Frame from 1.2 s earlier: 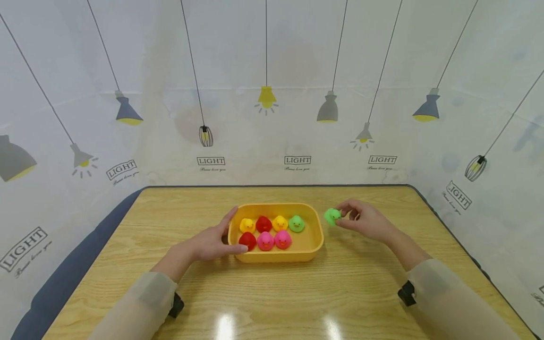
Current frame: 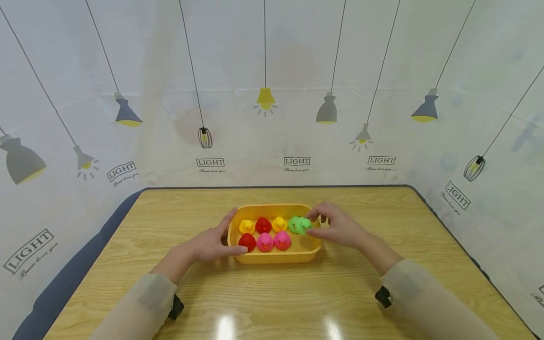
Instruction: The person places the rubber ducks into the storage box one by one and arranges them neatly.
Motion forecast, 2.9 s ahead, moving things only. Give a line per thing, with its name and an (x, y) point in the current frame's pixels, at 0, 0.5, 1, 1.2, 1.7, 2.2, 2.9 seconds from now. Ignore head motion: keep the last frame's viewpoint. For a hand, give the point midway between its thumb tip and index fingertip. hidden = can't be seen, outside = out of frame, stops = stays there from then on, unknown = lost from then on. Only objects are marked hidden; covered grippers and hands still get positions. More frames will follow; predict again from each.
green rubber duck: (303, 226) (302, 231) (303, 238) (302, 240) stops
right hand: (305, 224) (303, 229) (304, 235) stops

